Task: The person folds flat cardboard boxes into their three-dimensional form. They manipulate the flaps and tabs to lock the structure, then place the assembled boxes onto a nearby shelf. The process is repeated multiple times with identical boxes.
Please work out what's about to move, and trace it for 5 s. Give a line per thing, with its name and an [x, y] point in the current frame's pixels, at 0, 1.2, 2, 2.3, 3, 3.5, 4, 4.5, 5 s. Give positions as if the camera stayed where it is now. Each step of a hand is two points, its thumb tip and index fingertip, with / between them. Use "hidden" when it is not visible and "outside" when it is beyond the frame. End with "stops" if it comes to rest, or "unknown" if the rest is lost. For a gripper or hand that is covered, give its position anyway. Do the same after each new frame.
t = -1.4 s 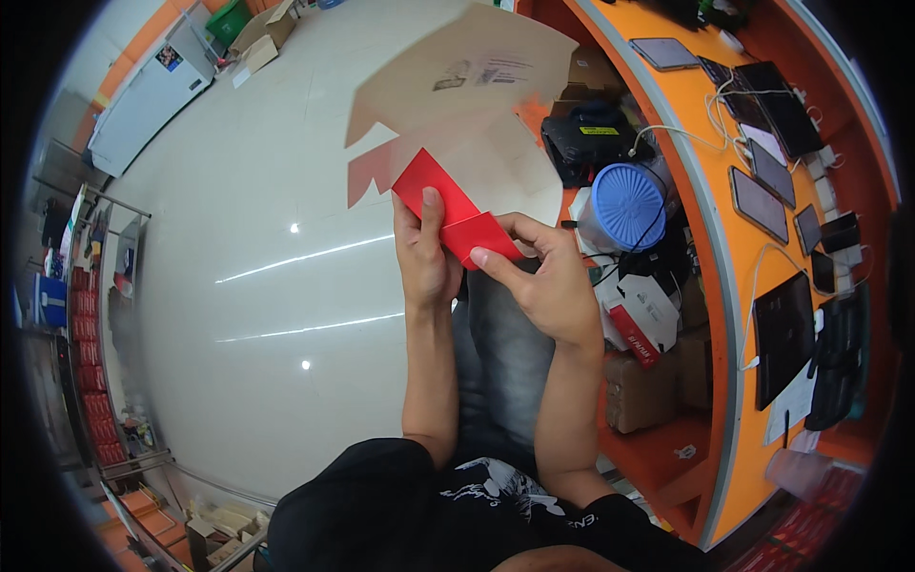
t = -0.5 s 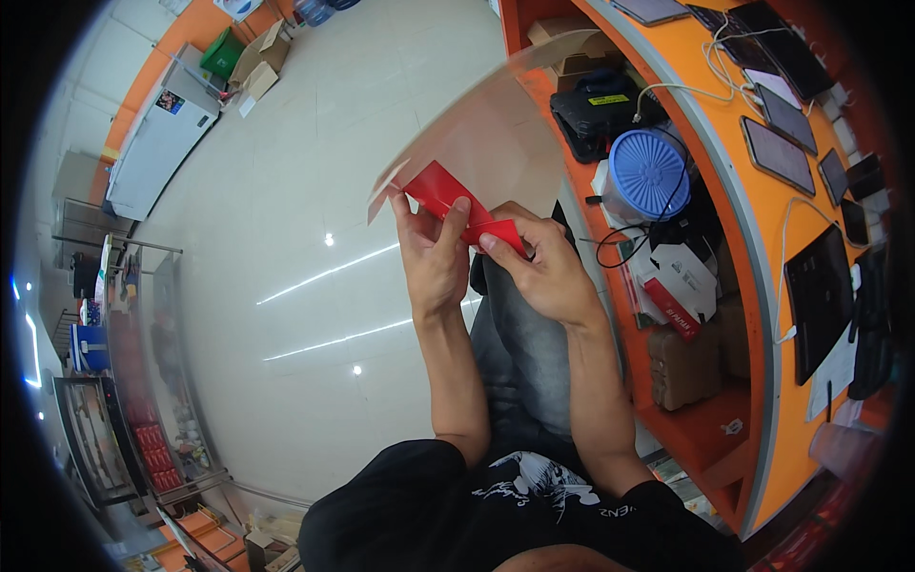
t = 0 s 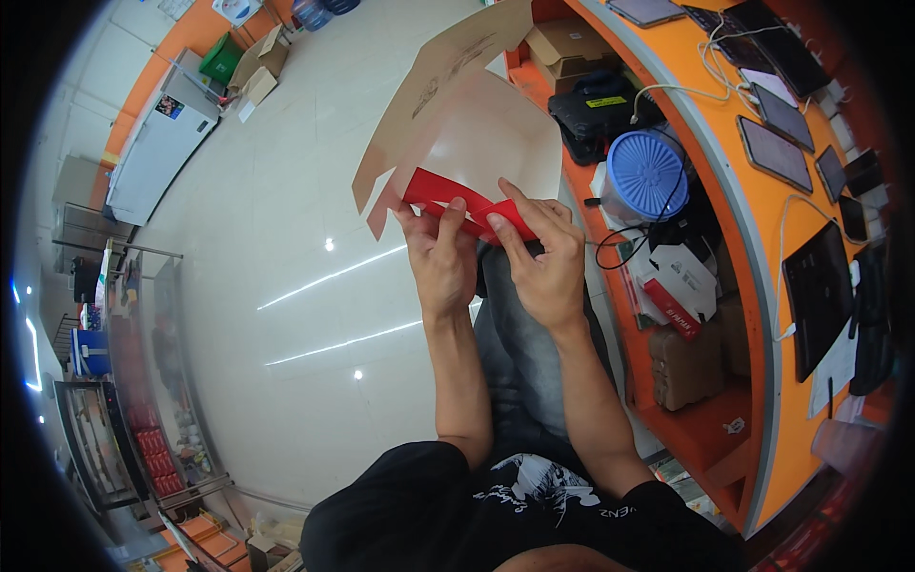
red and white cardboard food box: [465, 150] [507, 183] [523, 167] [554, 270] [569, 309] [558, 322] [543, 350] [542, 343] [535, 394]
left hand: [455, 200]/[421, 170] [545, 218]/[468, 144] [514, 216]/[461, 152] [469, 308]/[472, 232] [505, 291]/[509, 240] [465, 272]/[486, 271] [455, 266]/[486, 269] [440, 266]/[467, 228] [497, 356]/[532, 332]
right hand: [495, 218]/[502, 185] [535, 163]/[520, 137] [529, 227]/[517, 195] [673, 220]/[707, 164] [637, 259]/[645, 237] [634, 279]/[642, 239] [635, 335]/[613, 287] [627, 303]/[624, 297] [631, 354]/[602, 319]

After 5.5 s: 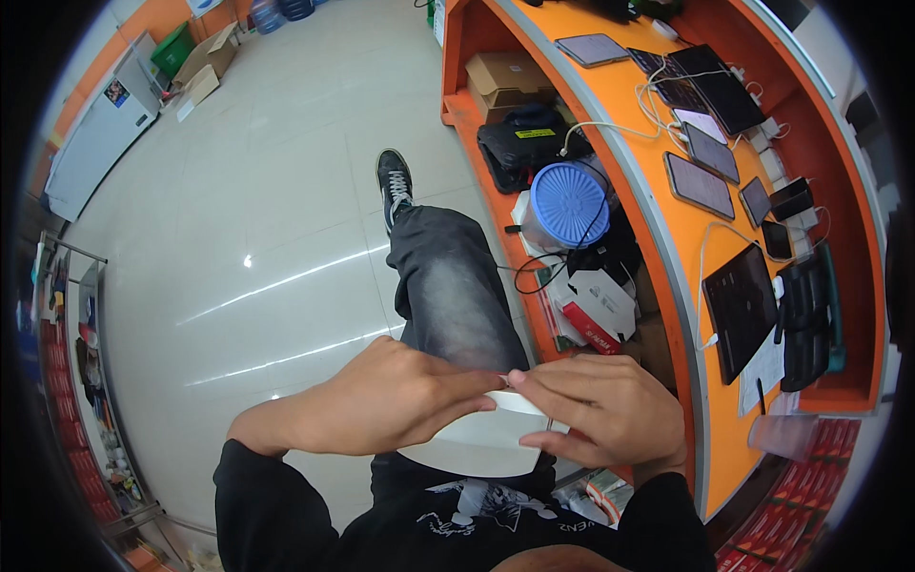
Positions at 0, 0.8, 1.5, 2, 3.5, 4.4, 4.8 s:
red and white cardboard food box: [483, 429] [477, 365] [456, 374] [447, 372] [456, 408] [433, 367] [437, 323]
left hand: [488, 410]/[490, 383] [386, 428]/[439, 394] [374, 473]/[390, 354] [408, 400]/[397, 322] [478, 402]/[468, 369] [422, 375]/[414, 334] [348, 345]/[331, 279]
right hand: [540, 421]/[518, 377] [573, 404]/[552, 376] [505, 418]/[545, 341] [483, 419]/[512, 339] [472, 426]/[489, 370] [457, 381]/[469, 314] [463, 357]/[450, 290]

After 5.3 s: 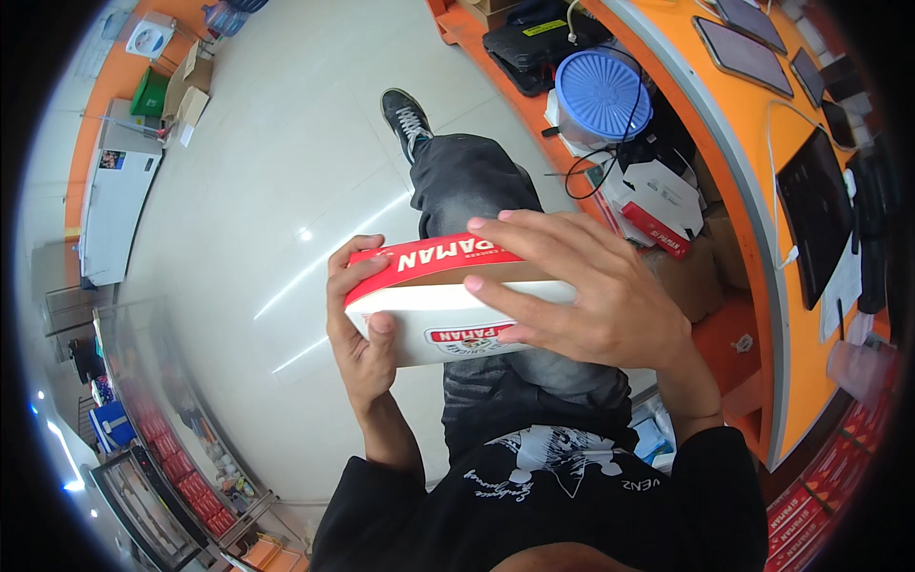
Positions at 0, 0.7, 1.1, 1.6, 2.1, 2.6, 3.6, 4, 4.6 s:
red and white cardboard food box: [450, 300] [465, 284] [468, 281] [466, 286] [465, 274] [469, 273] [450, 273] [473, 286] [471, 297]
left hand: [386, 320]/[381, 259] [391, 304]/[390, 284] [395, 306]/[387, 292] [450, 305]/[420, 231] [481, 328]/[453, 272] [496, 351]/[409, 245] [478, 319]/[423, 257] [473, 322]/[452, 259] [433, 289]/[419, 226]
right hand: [510, 337]/[478, 284] [530, 285]/[532, 253] [531, 250]/[531, 211] [453, 299]/[461, 207] [459, 350]/[505, 219] [496, 349]/[516, 207] [455, 317]/[447, 197] [484, 332]/[449, 233] [496, 267]/[474, 221]

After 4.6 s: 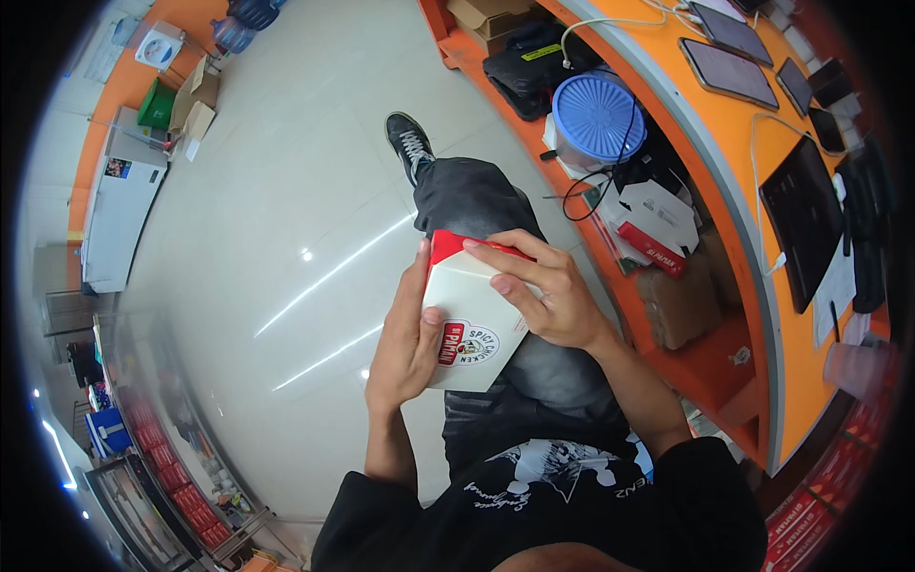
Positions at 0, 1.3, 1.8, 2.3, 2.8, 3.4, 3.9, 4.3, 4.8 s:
red and white cardboard food box: [472, 312] [561, 200] hidden hidden hidden hidden hidden hidden hidden
left hand: [436, 303]/[422, 245] [503, 275]/[475, 206] [516, 88]/[511, 112] [509, 161]/[505, 156] [511, 160]/[514, 144] [477, 166]/[491, 145] [479, 172]/[488, 156] [479, 172]/[478, 160] [493, 160]/[479, 170]
right hand: [495, 282]/[474, 239] [589, 359]/[727, 292] unknown

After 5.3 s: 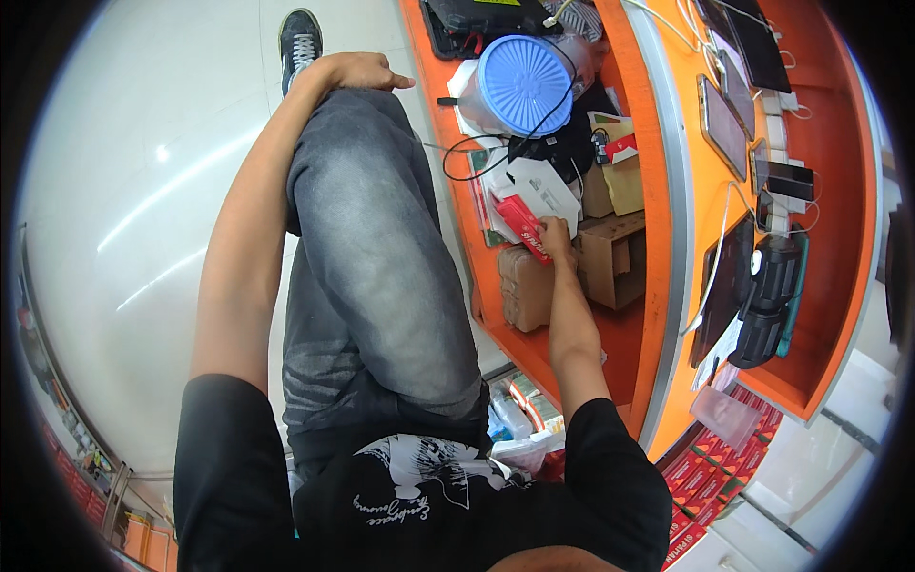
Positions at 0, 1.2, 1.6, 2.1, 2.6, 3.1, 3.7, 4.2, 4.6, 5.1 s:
red and white cardboard food box: [538, 204] [163, 81] [155, 82] [211, 77] [250, 97] [255, 59] [208, 28] [193, 10] outside [187, 81]
left hand: [415, 86]/[376, 95] [162, 228]/[199, 136] [209, 138]/[197, 98] [180, 156]/[176, 88] [249, 136]/[173, 69] [215, 131]/[178, 87] [200, 136]/[171, 96] [211, 138]/[167, 93] [240, 137]/[202, 82] [345, 135]/[205, 62]
right hand: [538, 227]/[537, 221] [339, 240]/[295, 233] [285, 322]/[271, 268] [259, 217]/[259, 186] [267, 214]/[251, 195] [257, 208]/[250, 171] [268, 170]/[271, 93] [272, 176]/[265, 101] [286, 183]/[252, 109] [249, 227]/[291, 114]

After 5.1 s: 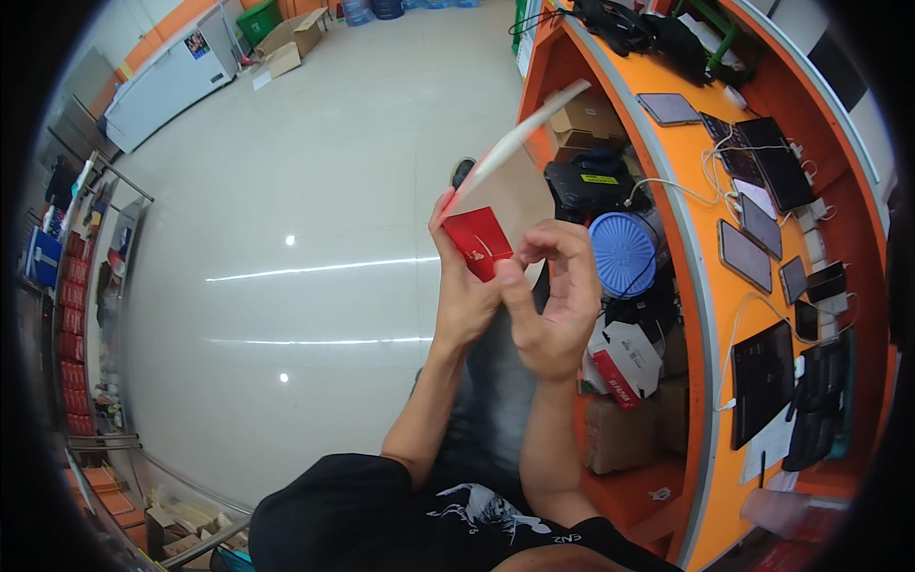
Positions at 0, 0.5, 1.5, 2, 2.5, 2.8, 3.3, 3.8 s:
red and white cardboard food box: [497, 207] [507, 222] [529, 305] [547, 346] [512, 348] [515, 373] [510, 382] [505, 427]
left hand: [524, 253]/[458, 195] [540, 272]/[479, 191] [452, 327]/[448, 250] [441, 338]/[479, 272] [432, 270]/[458, 274] [451, 288]/[474, 291] [470, 303]/[486, 254] [495, 410]/[521, 387]
right hand: [499, 264]/[526, 232] [526, 225]/[536, 203] [658, 274]/[675, 247] [613, 291]/[616, 272] [628, 341]/[607, 310] [613, 390]/[589, 335] [580, 362]/[575, 336] [580, 417]/[553, 384]

